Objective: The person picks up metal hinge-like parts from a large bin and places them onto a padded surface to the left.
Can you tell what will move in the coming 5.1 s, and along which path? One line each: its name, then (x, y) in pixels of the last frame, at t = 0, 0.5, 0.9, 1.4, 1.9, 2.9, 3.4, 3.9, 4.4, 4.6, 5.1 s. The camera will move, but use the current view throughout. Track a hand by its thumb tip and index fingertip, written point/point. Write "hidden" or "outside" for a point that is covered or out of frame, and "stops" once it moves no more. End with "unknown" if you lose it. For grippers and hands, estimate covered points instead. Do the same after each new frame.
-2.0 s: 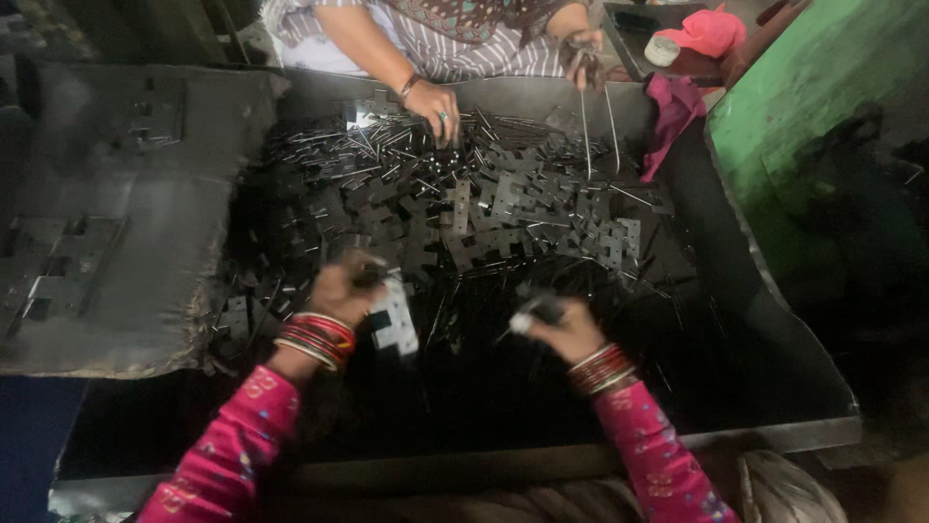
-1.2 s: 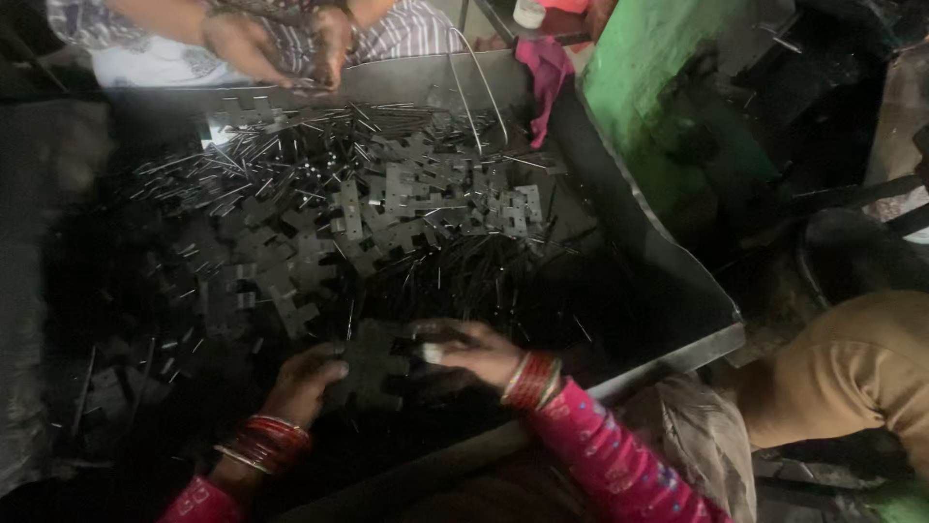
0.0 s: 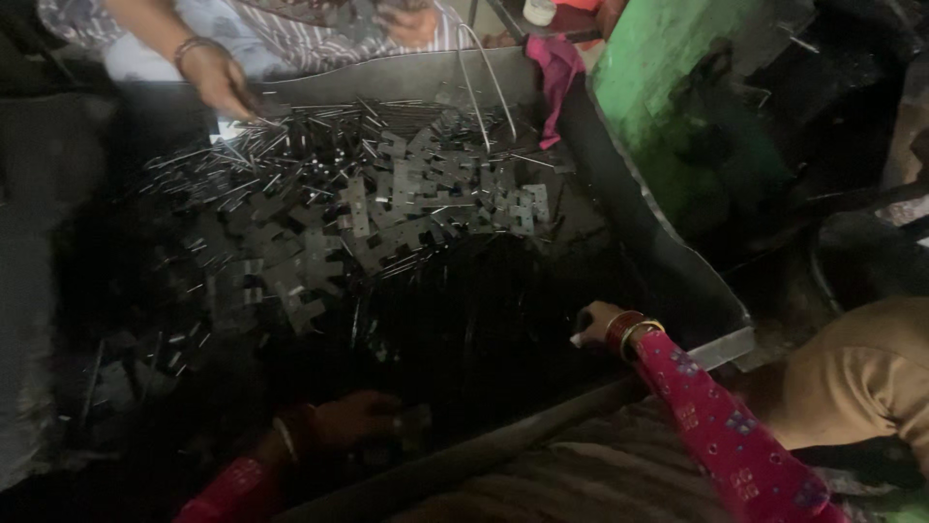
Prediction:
notched metal hinge leaf: (406, 424) (401, 422) (393, 413) (394, 363) (278, 366) outside outside outside hidden hidden hidden
notched metal hinge leaf: (417, 424) (412, 423) (406, 413) (409, 370) (298, 372) outside outside outside hidden hidden hidden
notched metal hinge leaf: hidden hidden hidden hidden hidden (608, 287) (456, 357) (540, 300) (381, 367) (221, 309) (20, 357)
notched metal hinge leaf: hidden hidden hidden hidden hidden hidden (285, 337) (312, 332) (364, 368) (203, 308) outside
left hand: (394, 426)/(393, 410) (388, 431)/(397, 402) (392, 409)/(407, 386) (388, 383)/(402, 356) (239, 327)/(233, 285) (234, 364)/(234, 365) (271, 313)/(281, 306) (308, 323)/(312, 296) (355, 362)/(362, 338) (234, 315)/(214, 285) outside
right hand: (575, 342)/(582, 327) (582, 340)/(594, 314) (559, 331)/(578, 296) (518, 324)/(516, 309) (517, 331)/(530, 303) (645, 257)/(628, 253) (478, 364)/(463, 343) (539, 273)/(532, 270) (413, 364)/(409, 348) (523, 334)/(546, 328) (565, 345)/(585, 323)

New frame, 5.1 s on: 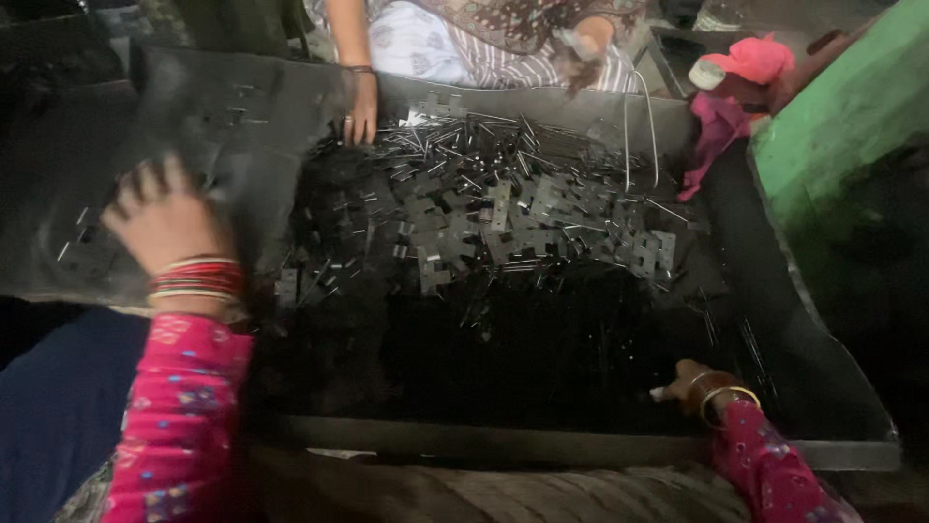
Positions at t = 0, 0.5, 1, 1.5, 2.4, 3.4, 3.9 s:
notched metal hinge leaf: (303, 220) (163, 209) (163, 209) (163, 209) (163, 209) hidden hidden
notched metal hinge leaf: (287, 215) (141, 204) (141, 204) (141, 204) (141, 204) hidden hidden
notched metal hinge leaf: hidden (616, 348) (562, 325) (532, 303) (222, 151) hidden hidden
shiny metal hinge leaf: hidden hidden (416, 278) (423, 258) (198, 150) hidden hidden
left hand: (217, 194)/(172, 160) (376, 288)/(374, 286) (406, 273)/(405, 268) (407, 246)/(415, 244) (232, 193)/(230, 191) (317, 300)/(295, 287) (322, 288)/(276, 260)
right hand: (655, 390)/(682, 377) (648, 327)/(646, 312) (544, 336)/(559, 338) (512, 313)/(519, 303) (491, 371)/(492, 348) (600, 377)/(615, 343) (645, 399)/(648, 392)

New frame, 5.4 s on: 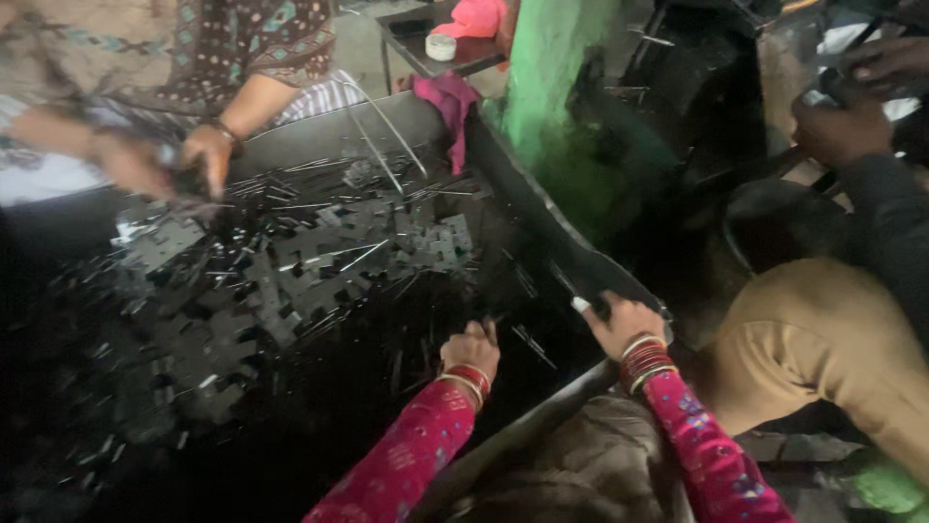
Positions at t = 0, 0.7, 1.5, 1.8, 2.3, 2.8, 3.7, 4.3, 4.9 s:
U-shaped wire rake: (483, 323) (331, 431) (387, 353) (288, 440) (430, 363) (407, 372) (421, 374) (506, 269) (340, 325)
left hand: (478, 342)/(482, 319) (233, 485)/(276, 432) (355, 393)/(358, 345) (206, 498)/(246, 440) (443, 374)/(476, 349) (388, 368)/(429, 342) (396, 379)/(402, 350) (322, 500)/(296, 452) (325, 494)/(301, 452)
right hand: (579, 310)/(602, 300) (583, 312)/(605, 307) (583, 308)/(605, 303) (581, 308)/(601, 306) (586, 310)/(609, 304) (586, 307)/(609, 299) (436, 400)/(433, 303) (491, 277)/(522, 276) (329, 334)/(347, 311)

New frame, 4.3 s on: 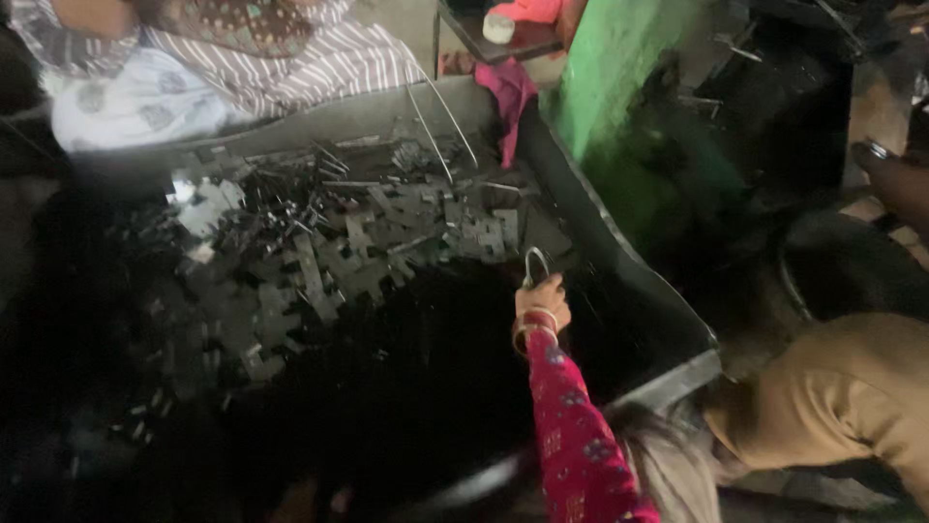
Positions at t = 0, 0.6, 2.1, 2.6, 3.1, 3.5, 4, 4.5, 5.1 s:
U-shaped wire rake: (539, 279) (365, 321) (270, 424) (429, 217) (340, 367) (352, 376) (331, 353) (367, 434) (232, 380)
left hand: (328, 496)/(307, 442) (331, 488)/(312, 442) (326, 470)/(315, 436) unknown
right hand: (522, 285)/(554, 288) (354, 329)/(375, 307) (251, 432)/(275, 392) (400, 227)/(406, 212) (321, 365)/(338, 351) (344, 401)/(347, 391) (321, 355)/(325, 333) outside (326, 480)/(311, 395)

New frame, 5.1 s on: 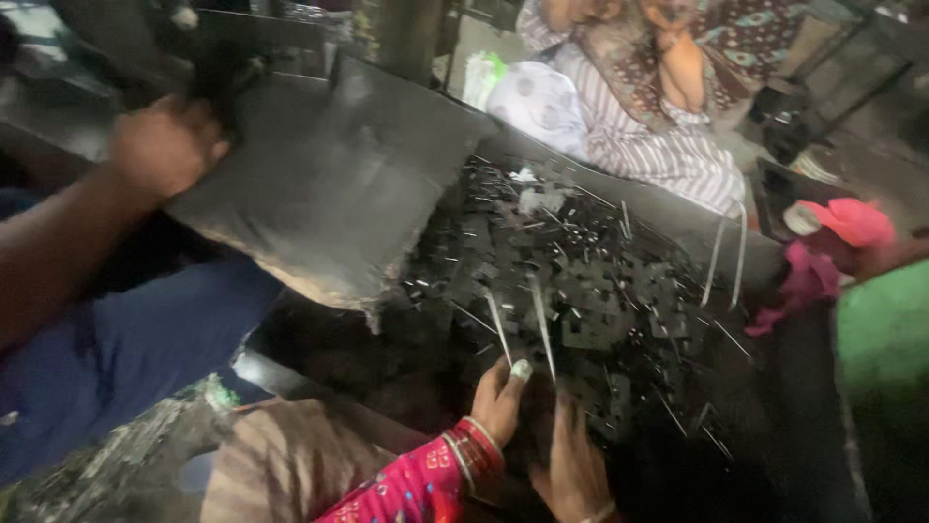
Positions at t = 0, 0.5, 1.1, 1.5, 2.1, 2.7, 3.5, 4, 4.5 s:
U-shaped wire rake: (523, 331) (516, 358) (508, 392) (511, 399) (515, 409) hidden hidden hidden hidden
notched metal hinge leaf: hidden hidden hidden hidden hidden hidden (715, 437) (620, 445) (709, 466)
notched metal hinge leaf: hidden hidden hidden hidden hidden hidden hidden (525, 363) (542, 327)
left hand: (525, 369)/(519, 353) (515, 358)/(477, 311) (486, 314)/(480, 293) (461, 302)/(463, 287) (455, 300)/(458, 281) (480, 318)/(484, 306) (480, 360)/(472, 340) (515, 348)/(521, 334) (529, 343)/(533, 321)
right hand: (529, 448)/(560, 384) (420, 395)/(420, 353) (544, 441)/(530, 379) (435, 400)/(421, 358) (549, 460)/(539, 393) (530, 403)/(551, 382) (734, 446)/(737, 432) (605, 453)/(611, 447) (700, 448)/(691, 434)

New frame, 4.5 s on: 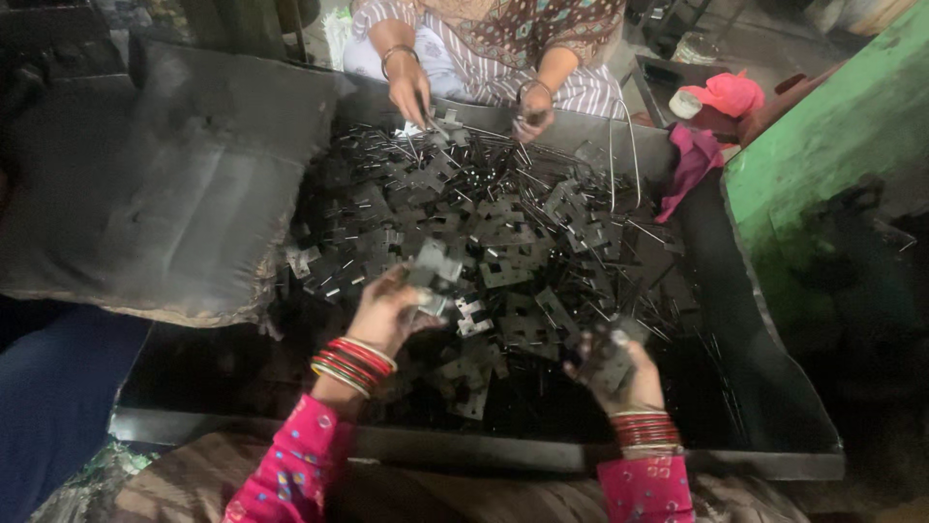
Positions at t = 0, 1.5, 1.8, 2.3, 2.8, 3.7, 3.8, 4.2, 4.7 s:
notched metal hinge leaf: (613, 356) (195, 205) (195, 205) hidden hidden hidden hidden hidden hidden
notched metal hinge leaf: (433, 276) (176, 197) (176, 197) hidden hidden hidden hidden hidden hidden
notched metal hinge leaf: hidden (562, 369) (518, 380) (518, 355) (409, 310) (192, 222) stops
notched metal hinge leaf: hidden hidden hidden (496, 348) (388, 302) (171, 211) stops
notched metal hinge leaf: hidden hidden hidden hidden hidden (535, 346) (537, 349) (584, 354) (547, 368)
notched metal hinge leaf: hidden hidden hidden hidden hidden hidden hidden (411, 302) (441, 283)
left hand: (424, 296)/(427, 272) (397, 323)/(392, 320) (414, 312)/(403, 291) (500, 350)/(496, 329) (198, 203)/(186, 179) (405, 321)/(393, 316) (411, 325)/(393, 305) (419, 312)/(405, 297) (454, 297)/(447, 266)
right hand: (612, 340)/(603, 330) (578, 339)/(562, 349) (519, 394)/(530, 374) (527, 345)/(513, 330) (486, 342)/(480, 317) (522, 371)/(530, 368) (509, 391)/(523, 382) (564, 351)/(564, 339) (552, 340)/(534, 337)

